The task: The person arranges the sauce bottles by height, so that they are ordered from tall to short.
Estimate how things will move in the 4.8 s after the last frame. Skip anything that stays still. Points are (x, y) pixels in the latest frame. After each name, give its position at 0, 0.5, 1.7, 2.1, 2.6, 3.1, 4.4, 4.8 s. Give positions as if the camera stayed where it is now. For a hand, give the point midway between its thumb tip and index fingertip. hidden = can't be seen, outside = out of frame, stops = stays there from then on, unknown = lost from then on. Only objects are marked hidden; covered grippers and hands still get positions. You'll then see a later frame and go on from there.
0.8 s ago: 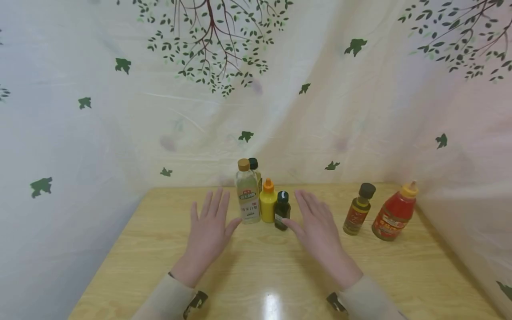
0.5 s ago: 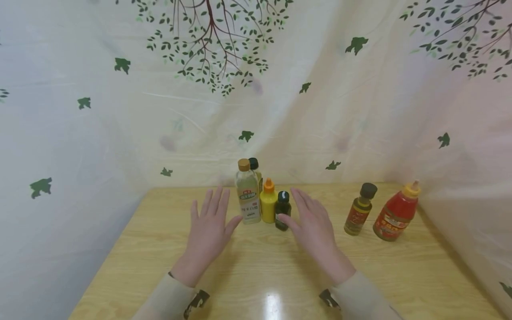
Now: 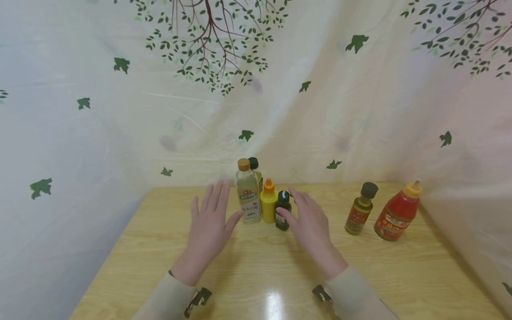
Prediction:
left hand: (235, 199) (237, 195) (233, 175) (237, 166) (246, 161) (247, 162) stops

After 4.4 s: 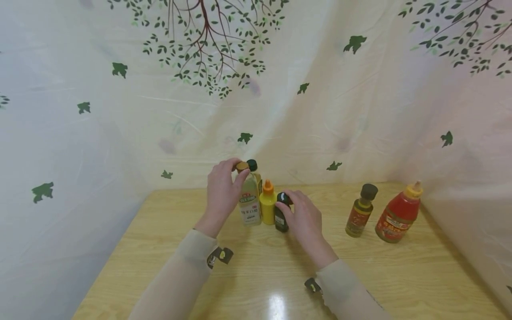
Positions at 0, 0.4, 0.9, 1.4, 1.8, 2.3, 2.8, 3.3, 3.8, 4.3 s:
clear vinegar bottle with gold cap: (248, 196) (248, 196) (248, 196) (248, 196) (247, 196) (238, 196) (214, 196) (192, 196) stops
left hand: (246, 167) (247, 168) (247, 169) (247, 168) (246, 169) (233, 167) (206, 165) (185, 166) (180, 166) (179, 166)

